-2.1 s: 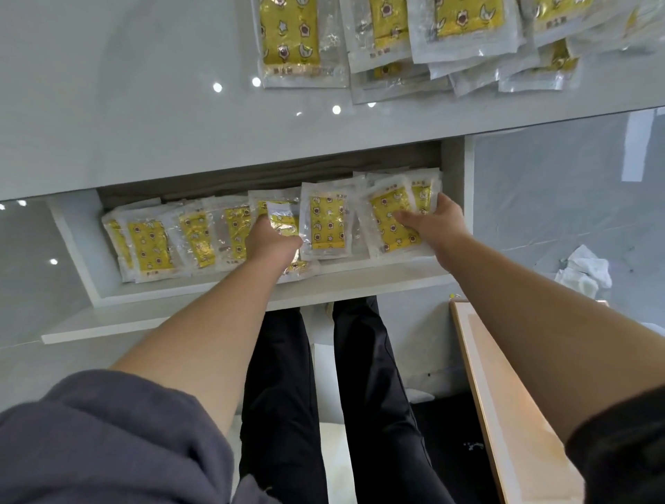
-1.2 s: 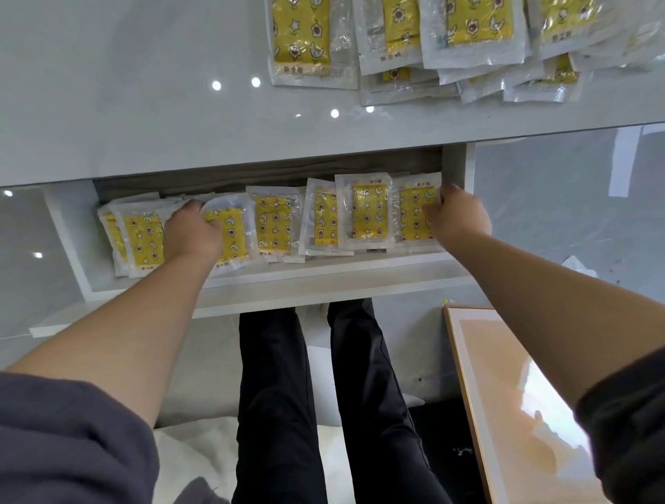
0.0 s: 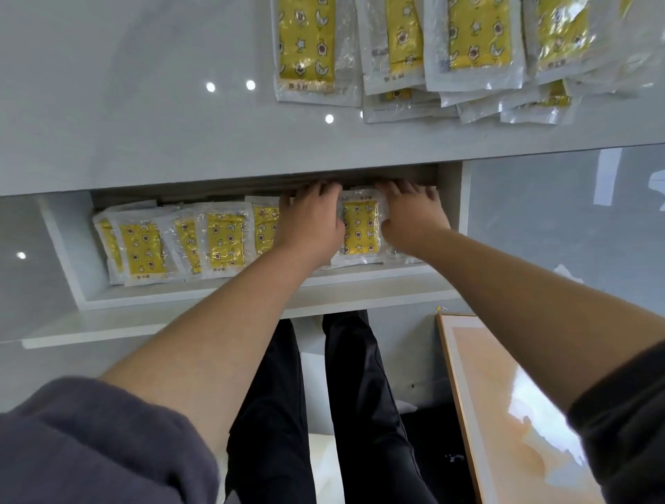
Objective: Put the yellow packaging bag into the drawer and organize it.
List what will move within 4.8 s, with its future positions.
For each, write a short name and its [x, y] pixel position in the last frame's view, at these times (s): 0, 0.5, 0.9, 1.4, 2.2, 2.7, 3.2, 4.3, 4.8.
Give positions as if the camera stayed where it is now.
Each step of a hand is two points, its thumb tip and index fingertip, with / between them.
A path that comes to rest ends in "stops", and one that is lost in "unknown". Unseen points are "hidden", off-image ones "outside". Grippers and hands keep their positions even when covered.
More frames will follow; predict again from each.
yellow packet in clear wrapper: [311, 44] [311, 44] [308, 45] [392, 57] [494, 84] [376, 18] [326, 16] [311, 236] [296, 235]
yellow packet in clear wrapper: [478, 36] [478, 36] [478, 36] [478, 36] [367, 36] [264, 73] [216, 112] [219, 240] [162, 244]
left hand: [336, 211]/[337, 184] [266, 51]/[243, 22] [298, 4]/[291, 37] outside/[359, 29] [346, 20]/[346, 14] [233, 56]/[243, 47] [171, 87]/[177, 91] [169, 243]/[180, 253] [134, 247]/[94, 228]
right hand: [389, 220]/[378, 180] [348, 122]/[336, 87] [340, 112]/[330, 71] [410, 24]/[421, 64] [527, 70]/[511, 63] [403, 4]/[413, 17] [344, 15]/[351, 3] [309, 233]/[340, 219] [370, 239]/[391, 206]

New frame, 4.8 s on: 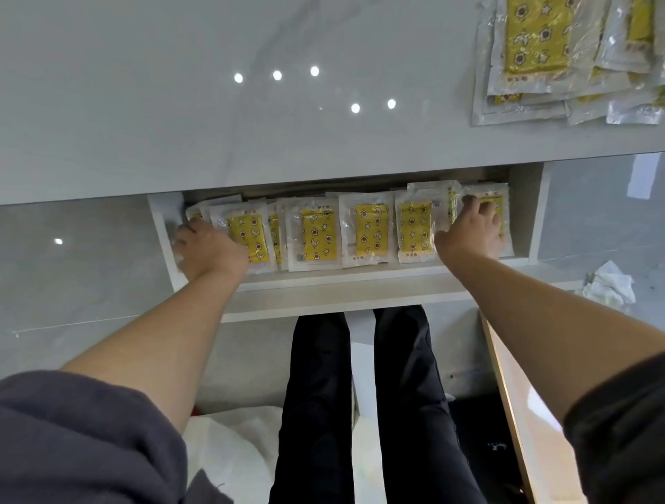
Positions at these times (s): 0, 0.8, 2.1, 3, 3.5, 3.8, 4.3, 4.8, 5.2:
yellow packet in clear wrapper: [540, 38] [540, 38] [498, 28] [650, 48] outside outside outside [579, 169] [478, 221]
yellow packet in clear wrapper: hidden hidden outside outside outside outside outside [534, 185] [398, 232]
left hand: [228, 240]/[192, 222] [373, 210]/[379, 207] [468, 28]/[481, 21] [539, 36]/[500, 35] outside outside outside [486, 185]/[491, 176] [383, 220]/[361, 215]
right hand: [446, 235]/[467, 203] [459, 203]/[439, 175] [564, 91]/[547, 49] outside outside outside outside [633, 175]/[601, 168] [494, 227]/[499, 227]

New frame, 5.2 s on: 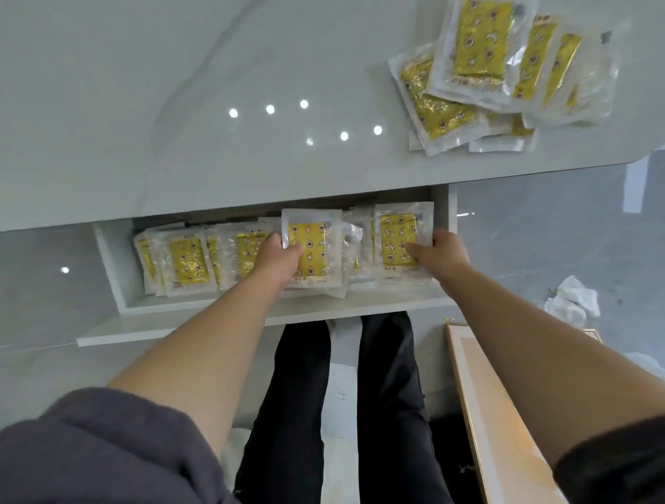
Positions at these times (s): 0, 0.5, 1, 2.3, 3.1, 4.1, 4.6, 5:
yellow packet in clear wrapper: [400, 239] [381, 230] [306, 238] hidden hidden hidden hidden hidden
yellow packet in clear wrapper: [311, 250] [320, 242] [198, 269] [166, 258] stops
yellow packet in clear wrapper: [483, 42] [483, 42] [483, 42] [483, 42] [483, 42] [465, 43] [332, 107] [314, 123]
left hand: [302, 241]/[288, 236] [306, 234]/[300, 235] [180, 267]/[171, 264] [336, 242]/[330, 196] [391, 191]/[396, 189] [436, 52]/[438, 44] [313, 122]/[308, 121] [292, 134]/[287, 137]
right hand: [406, 245]/[414, 244] [419, 232]/[410, 239] [330, 242]/[331, 252] [375, 222]/[358, 190] [442, 187]/[425, 186] [496, 93]/[485, 49] [432, 101]/[447, 48] [422, 104]/[445, 34]

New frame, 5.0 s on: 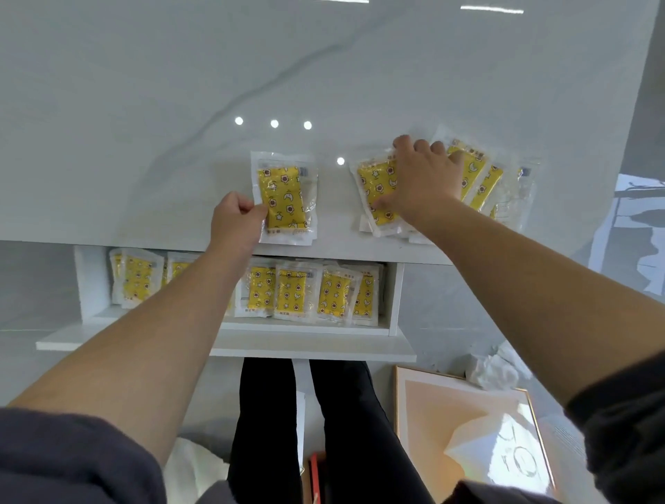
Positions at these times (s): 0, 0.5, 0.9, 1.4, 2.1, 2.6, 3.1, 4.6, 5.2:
yellow packet in clear wrapper: [284, 197] [271, 201] [268, 204] [281, 209] [268, 294] [277, 291] [177, 282] [167, 282] [167, 282]
yellow packet in clear wrapper: [379, 189] [368, 159] [412, 194] [444, 173] [328, 314] [332, 298] [235, 291] [268, 275] [268, 275]
yellow packet in clear wrapper: hidden [404, 210] [404, 210] [404, 210] [404, 210] [404, 210] [404, 210] [404, 210] [409, 196]
yellow packet in clear wrapper: hidden hidden hidden hidden [470, 180] [470, 180] [470, 180] [470, 180] [459, 149]
left hand: [263, 204]/[257, 209] [250, 207]/[242, 212] [246, 208]/[240, 209] [260, 213]/[254, 212] [253, 299]/[244, 294] [261, 294]/[248, 297] [159, 290]/[154, 289] [395, 217]/[355, 190] [413, 192]/[374, 154]
right hand: [375, 198]/[400, 148] [365, 158]/[380, 128] [410, 190]/[423, 197] [452, 174]/[459, 171] [326, 312]/[331, 306] [336, 296]/[350, 290] [237, 290]/[245, 288] [453, 221]/[456, 207] [453, 169]/[508, 138]

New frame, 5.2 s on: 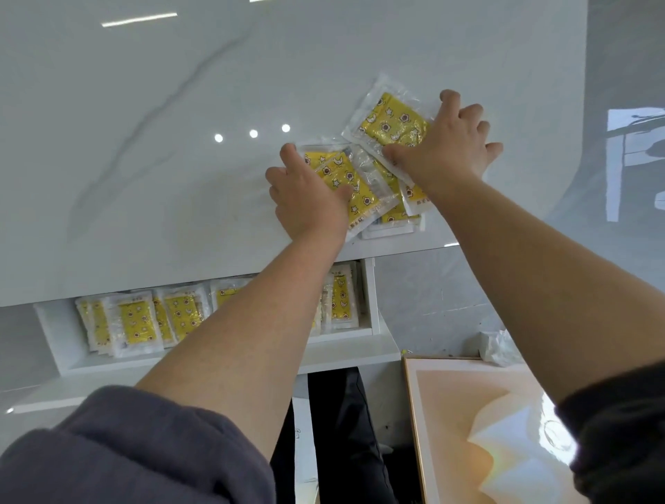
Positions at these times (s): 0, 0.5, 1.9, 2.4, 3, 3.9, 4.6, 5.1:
yellow packet in clear wrapper: [345, 187] [334, 184] [203, 305] [209, 303] [214, 317] [200, 323] [193, 329] hidden
yellow packet in clear wrapper: [394, 125] [411, 127] [260, 283] [284, 286] [288, 298] [290, 322] stops
left hand: [351, 182]/[299, 150] [334, 177]/[299, 165] [192, 303]/[179, 289] [122, 316]/[123, 302] [223, 311]/[232, 260] [200, 276]/[201, 275] [220, 286]/[220, 270] [226, 294]/[232, 267]
right hand: [389, 148]/[444, 100] [410, 150]/[448, 106] [263, 293]/[272, 284] [289, 301]/[301, 301] [286, 307]/[290, 253] [259, 284]/[258, 275] [257, 280]/[257, 269] [261, 287]/[263, 261]

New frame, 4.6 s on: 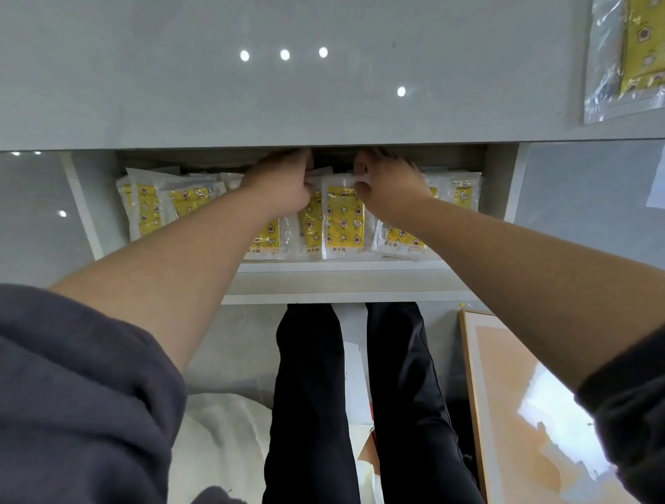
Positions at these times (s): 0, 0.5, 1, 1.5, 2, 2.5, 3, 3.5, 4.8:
yellow packet in clear wrapper: [634, 54] [634, 54] [634, 54] [655, 35] [630, 81] [432, 213] [400, 214] [397, 213] hidden
yellow packet in clear wrapper: hidden hidden outside outside outside [550, 224] [455, 219] [455, 237] [449, 196]
left hand: [308, 182]/[306, 163] [322, 188]/[329, 155] [551, 64]/[535, 45] outside [624, 47]/[598, 16] [424, 181]/[428, 178] [386, 179]/[385, 170] [380, 203]/[381, 159] [224, 194]/[215, 158]
right hand: [360, 179]/[357, 166] [369, 185]/[370, 153] outside outside outside [545, 214]/[548, 197] [495, 207]/[491, 189] [441, 205]/[429, 173] [327, 201]/[302, 146]

